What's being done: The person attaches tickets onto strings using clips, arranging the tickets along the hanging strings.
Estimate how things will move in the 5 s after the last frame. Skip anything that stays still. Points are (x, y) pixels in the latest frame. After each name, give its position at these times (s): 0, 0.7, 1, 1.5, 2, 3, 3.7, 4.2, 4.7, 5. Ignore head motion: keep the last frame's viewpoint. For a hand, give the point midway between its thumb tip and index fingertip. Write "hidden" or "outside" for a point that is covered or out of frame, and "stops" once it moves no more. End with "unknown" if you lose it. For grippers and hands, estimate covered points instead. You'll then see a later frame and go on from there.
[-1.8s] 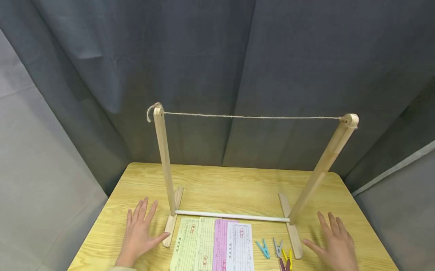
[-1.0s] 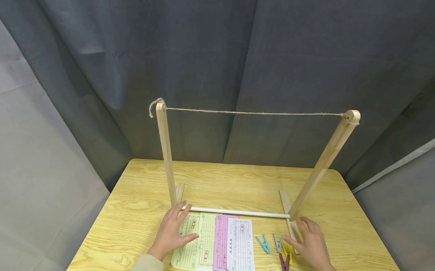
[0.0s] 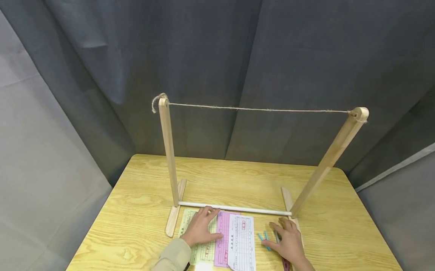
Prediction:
white paper ticket: (241, 242) (241, 242) (241, 242) (241, 242) (240, 242) (239, 238) (239, 235) (236, 228) (232, 221) (229, 217)
blue clothespin: (265, 240) (265, 240) (265, 240) (266, 235) (267, 230) (272, 224) (274, 221) (273, 218) (272, 214) (271, 212)
left hand: (228, 219) (238, 221) (239, 221) (239, 221) (239, 223) (236, 223) (237, 221) (234, 218) (230, 212) (226, 209)
right hand: (271, 230) (267, 234) (266, 233) (267, 230) (269, 224) (275, 217) (276, 213) (276, 211) (275, 208) (275, 206)

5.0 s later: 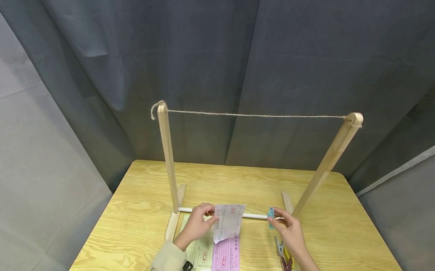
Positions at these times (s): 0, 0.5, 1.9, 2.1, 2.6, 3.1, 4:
white paper ticket: (228, 222) (222, 216) (207, 195) (206, 192) (204, 188) (199, 174) (188, 155)
blue clothespin: (271, 217) (270, 211) (262, 199) (260, 195) (258, 185) (253, 169) (232, 127)
left hand: (225, 214) (219, 206) (203, 188) (201, 185) (197, 176) (190, 162) (179, 142)
right hand: (274, 211) (273, 205) (267, 191) (266, 187) (263, 178) (259, 164) (239, 122)

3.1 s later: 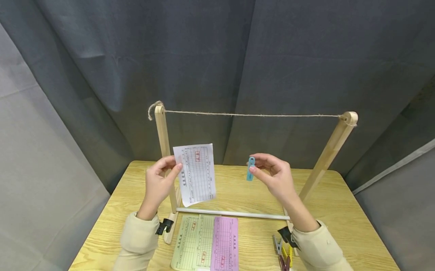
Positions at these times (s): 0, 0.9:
white paper ticket: (196, 174) (186, 155)
blue clothespin: (251, 169) (229, 127)
left hand: (187, 163) (177, 142)
right hand: (256, 163) (236, 122)

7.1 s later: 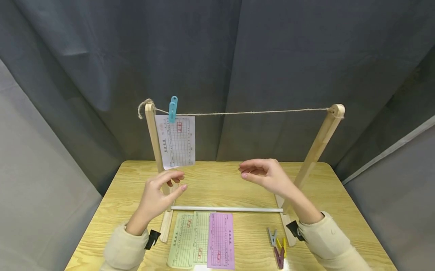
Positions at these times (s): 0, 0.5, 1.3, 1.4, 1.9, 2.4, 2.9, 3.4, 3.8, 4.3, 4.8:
left hand: (192, 181) (199, 187) (205, 197) (206, 198) (207, 204) (209, 209) (211, 212) (212, 215) (215, 215) (217, 215) (219, 217)
right hand: (247, 170) (252, 181) (259, 195) (260, 197) (265, 204) (271, 212) (274, 219) (277, 225) (277, 230) (277, 234) (271, 231)

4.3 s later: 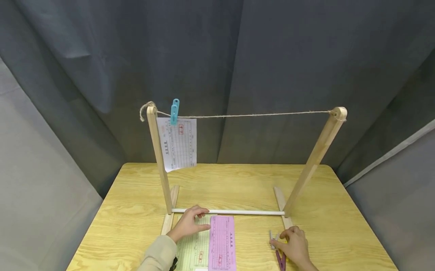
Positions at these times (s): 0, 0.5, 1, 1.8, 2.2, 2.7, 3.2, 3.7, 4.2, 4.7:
gray clothespin: (274, 238) (268, 235) (267, 235) (266, 235) (266, 235) (267, 233) (270, 229) (269, 225) stops
left hand: (218, 217) (220, 219) (221, 221) (223, 226) (221, 228) (218, 230) (216, 227) stops
right hand: (279, 237) (273, 234) (271, 234) (270, 234) (271, 234) (272, 233) (274, 229) (272, 226) (274, 223) (274, 222)

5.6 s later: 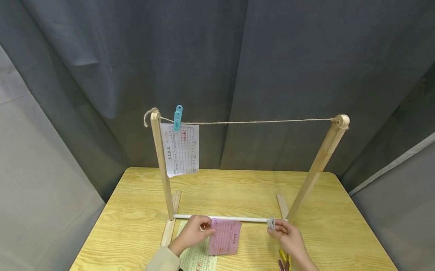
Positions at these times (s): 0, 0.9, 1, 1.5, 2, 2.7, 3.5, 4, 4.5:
pink paper ticket: (225, 237) (225, 229) (225, 229) (225, 227) (225, 222) (224, 207) (220, 191) (220, 181) (220, 172)
gray clothespin: (271, 224) (273, 223) (273, 223) (274, 220) (276, 209) (273, 189) (270, 164) (270, 147) (266, 134)
left hand: (220, 229) (221, 222) (221, 222) (221, 220) (221, 213) (218, 198) (212, 184) (212, 173) (211, 162)
right hand: (275, 222) (274, 216) (274, 216) (274, 216) (276, 207) (274, 187) (270, 165) (270, 149) (267, 134)

